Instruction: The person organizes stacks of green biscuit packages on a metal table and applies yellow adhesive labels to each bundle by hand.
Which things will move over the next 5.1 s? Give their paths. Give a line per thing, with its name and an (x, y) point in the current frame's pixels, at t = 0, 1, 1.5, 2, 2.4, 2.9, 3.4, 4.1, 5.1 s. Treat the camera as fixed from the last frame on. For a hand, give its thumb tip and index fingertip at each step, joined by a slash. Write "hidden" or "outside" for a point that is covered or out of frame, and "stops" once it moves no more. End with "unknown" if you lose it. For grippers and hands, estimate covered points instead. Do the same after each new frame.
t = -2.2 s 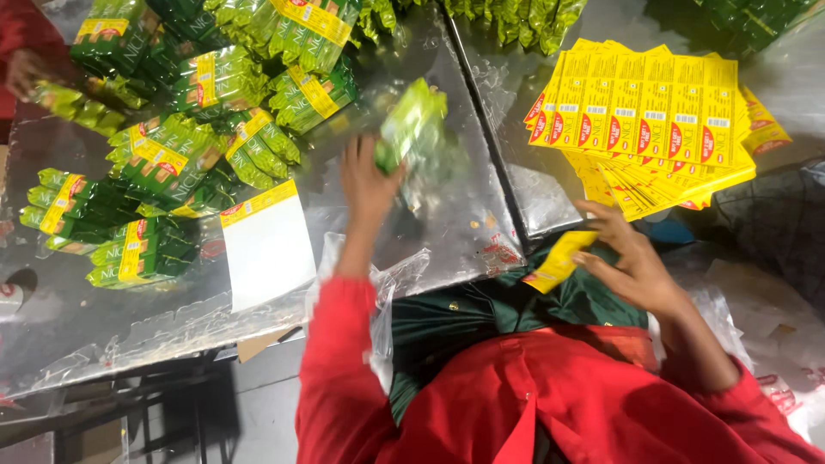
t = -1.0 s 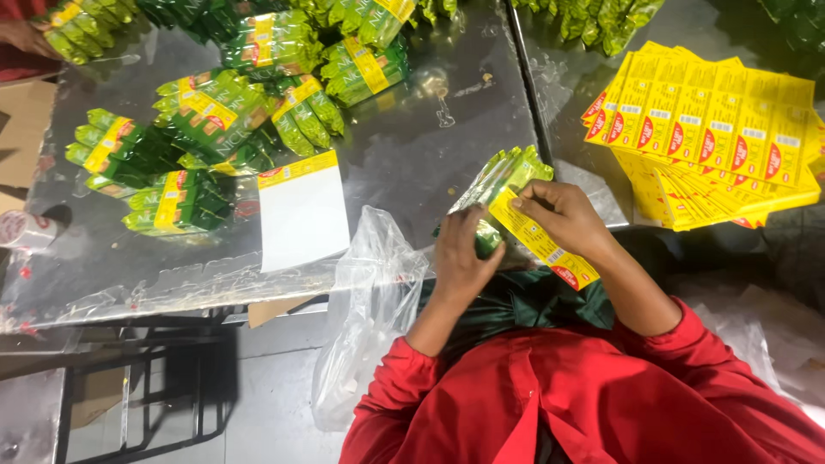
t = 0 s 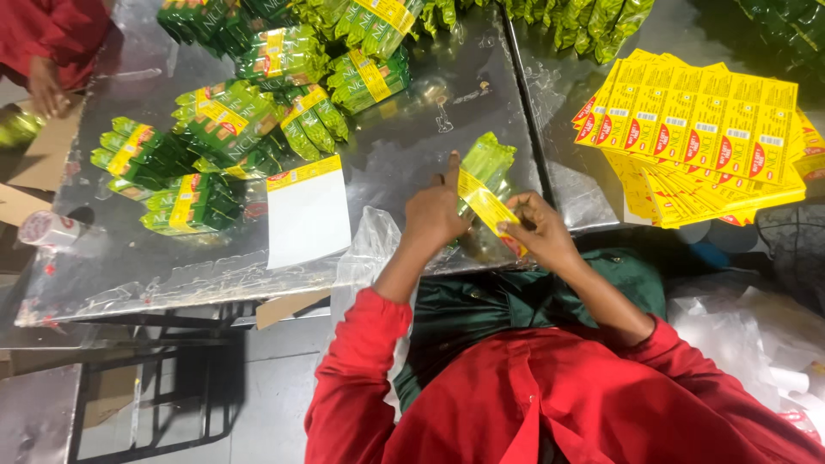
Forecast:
bundle of green biscuit packs: (485, 196) (371, 222) (155, 210) (153, 140) stops
yellow adhesive label: (491, 211) (374, 230) (154, 208) (153, 133) stops
stack of labelled green biscuit bundles: hidden (605, 0) (605, 0) outside outside (468, 51) (375, 61) (272, 57) (209, 113)
yellow adhesive label: (304, 173) (304, 173) (304, 173) (304, 173) (304, 173) (304, 173) (304, 173) (327, 157) (299, 191)
white label backing sheet: (308, 214) (308, 214) (308, 214) (308, 214) (308, 214) (308, 214) (308, 214) (327, 201) (313, 222)
left hand: (468, 217)/(450, 154) (380, 249)/(350, 235) (176, 204)/(169, 225) (272, 160)/(246, 155) (358, 129)/(332, 112) (362, 131)/(340, 122) (332, 165)/(303, 156) (346, 175)/(316, 155) (332, 138)/(311, 136)
right hand: (501, 224)/(507, 204) (463, 268)/(464, 218) (565, 132)/(574, 97) outside outside (490, 29)/(484, 36) (411, 86)/(442, 65) (301, 131)/(335, 89) outside

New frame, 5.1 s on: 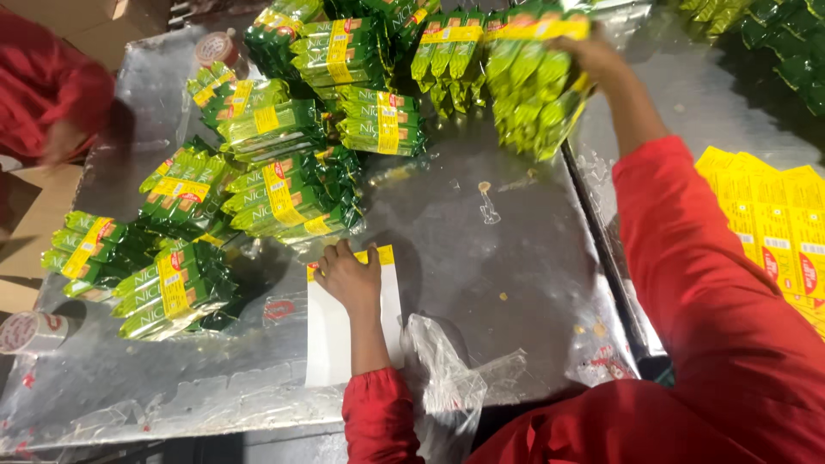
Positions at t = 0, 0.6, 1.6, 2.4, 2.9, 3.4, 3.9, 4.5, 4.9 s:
stack of labelled green biscuit bundles: (539, 80) (315, 202) (301, 230) stops
stack of unlabelled green biscuit packs: hidden hidden outside outside outside outside outside (698, 72) (675, 81)
left hand: (372, 243)/(346, 242) (387, 258)/(364, 258) (481, 297)/(458, 254) (482, 294)/(457, 254) (477, 296)/(452, 255) (460, 303)/(436, 258) (460, 296)/(436, 254) (466, 274)/(446, 235) (468, 280)/(448, 241)
right hand: (546, 40)/(567, 22) (312, 175)/(344, 145) (784, 65)/(780, 67) (782, 90)/(782, 92) outside outside (725, 19)/outside (651, 85)/(654, 21) outside/(821, 34)

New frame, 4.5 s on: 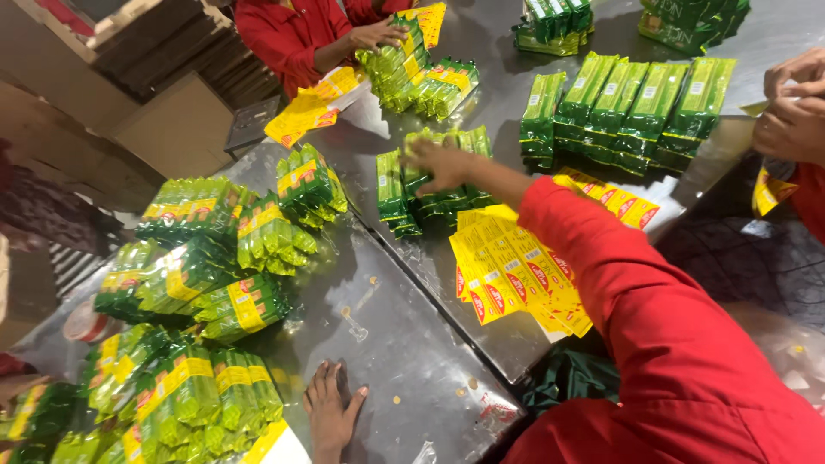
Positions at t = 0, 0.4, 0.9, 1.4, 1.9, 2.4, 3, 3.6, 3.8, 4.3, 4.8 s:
stack of unlabelled green biscuit packs: (436, 178) (437, 182) (437, 182) (437, 176) (345, 289) (339, 416) (391, 359) (382, 362) (373, 373) (359, 422) (359, 422)
bundle of green biscuit packs: (541, 119) (542, 125) (509, 156) (500, 146) (413, 262) outside (423, 444) (413, 431) (403, 437) outside outside
yellow adhesive label: (266, 441) (266, 441) (266, 441) (266, 441) (266, 441) (266, 441) (266, 441) (266, 441) (266, 441) outside outside
white label backing sheet: (286, 450) (286, 450) (286, 450) (286, 450) (286, 450) (286, 450) (286, 450) (286, 450) (286, 450) outside outside
left hand: (364, 391)/(334, 364) (369, 395)/(340, 369) (386, 263)/(366, 249) (398, 176)/(378, 167) (305, 320)/(290, 303) (280, 419)/(277, 390) (330, 318)/(341, 309) (328, 376)/(304, 360) outside/(304, 454) outside outside
right hand: (424, 191)/(400, 156) (546, 146)/(513, 116) (512, 187)/(485, 133) (504, 177)/(479, 127) (413, 301)/(382, 253) outside/(391, 461) (443, 458)/(412, 437) (419, 453)/(395, 421) (410, 454)/(390, 418) outside/(395, 442) outside

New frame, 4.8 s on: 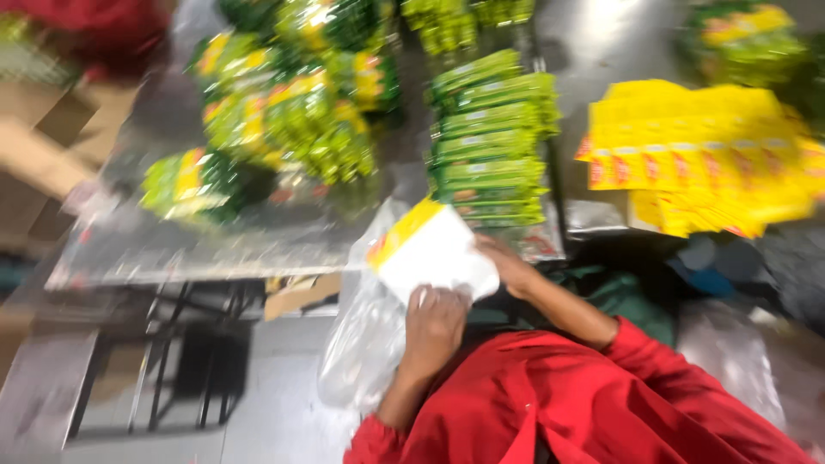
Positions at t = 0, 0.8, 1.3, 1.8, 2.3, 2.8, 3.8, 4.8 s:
yellow adhesive label: (404, 232) (463, 219) (502, 211) (470, 225) (457, 278) (467, 285) (669, 187) (489, 283)
white label backing sheet: (433, 255) (492, 260) (493, 243) (464, 254) (448, 303) (481, 324) (356, 223) (358, 234)
left hand: (463, 306)/(459, 296) (414, 264)/(428, 251) (402, 260)/(425, 257) (426, 255)/(423, 244) (465, 301)/(461, 287) (469, 306)/(465, 294) (318, 217)/(295, 211) (476, 252)/(472, 249)
right hand: (470, 249)/(457, 243) (520, 250)/(516, 238) (547, 246)/(551, 234) (541, 261)/(557, 232) (463, 298)/(461, 281) (470, 299)/(469, 284) (707, 211)/(674, 187) (513, 262)/(512, 246)

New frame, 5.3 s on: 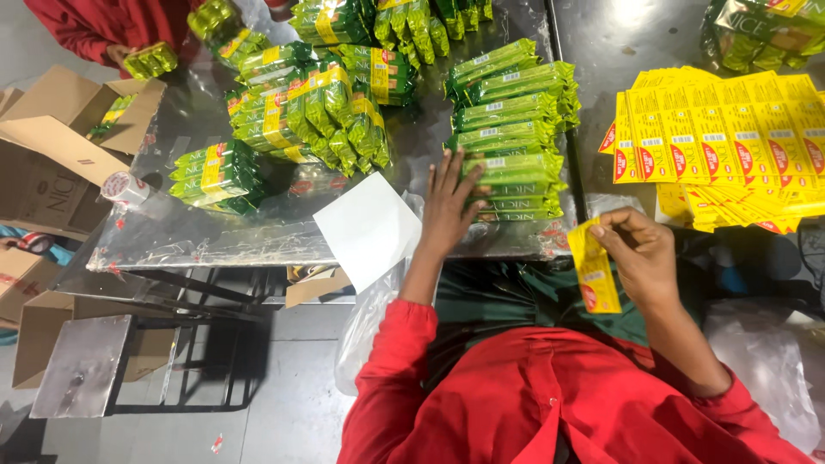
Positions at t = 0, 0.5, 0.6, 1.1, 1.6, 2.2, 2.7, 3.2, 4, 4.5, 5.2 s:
bundle of green biscuit packs: (508, 193) (540, 217) (544, 218) (543, 221) (538, 218) (528, 200) (521, 208) (489, 214) (257, 234) (234, 197) (234, 197)
yellow adhesive label: (593, 266) (589, 277) (590, 277) (587, 275) (584, 271) (535, 235) (518, 233) (486, 236) (258, 232) (236, 195) (236, 195)
white label backing sheet: (369, 231) (369, 231) (369, 231) (369, 231) (369, 231) (369, 231) (369, 231) (369, 231) (369, 231) (369, 231) (369, 207)
left hand: (484, 203)/(481, 164) (530, 264)/(530, 243) (533, 264)/(533, 244) (535, 267)/(545, 244) (531, 264)/(544, 236) (504, 228)/(507, 169) (509, 249)/(473, 191) (494, 255)/(457, 222) (280, 242)/(249, 258) (287, 211)/(260, 218) (339, 234)/(342, 217)
right hand: (595, 229)/(597, 225) (573, 239)/(573, 245) (570, 238)/(571, 245) (568, 236)/(570, 242) (564, 232)/(578, 228) (549, 250)/(558, 228) (554, 238)/(567, 213) (503, 278)/(505, 225) (501, 247)/(504, 212) stops

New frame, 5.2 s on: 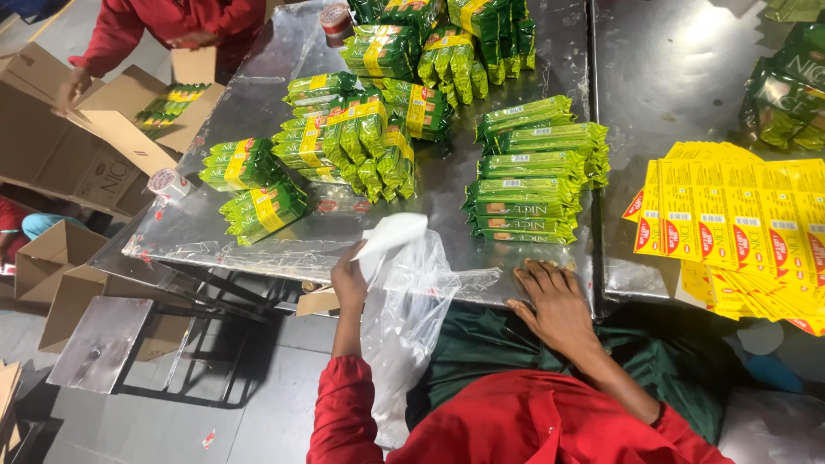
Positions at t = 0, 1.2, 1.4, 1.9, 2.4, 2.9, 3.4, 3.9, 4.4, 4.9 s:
white label backing sheet: (389, 241) (414, 325) (397, 319) hidden hidden hidden hidden hidden hidden hidden
sheet of yellow labels: (737, 217) (737, 217) (737, 217) (737, 217) (737, 217) (737, 217) (737, 217) (747, 220) (621, 222) (468, 287)
left hand: (356, 262)/(362, 246) (401, 309)/(405, 308) (402, 313)/(407, 308) (384, 359)/(388, 356) (390, 342)/(388, 341) (446, 294)/(435, 278) (460, 300)/(447, 279) (462, 300)/(449, 280) (439, 274)/(475, 272) (438, 271)/(441, 257)
right hand: (511, 303)/(521, 268) (512, 301)/(520, 267) (512, 300)/(520, 266) (513, 301)/(522, 266) (510, 302)/(520, 264) (563, 309)/(571, 282) (669, 270)/(691, 242) (700, 253)/(712, 252) (599, 295)/(603, 285) (535, 317)/(521, 313)

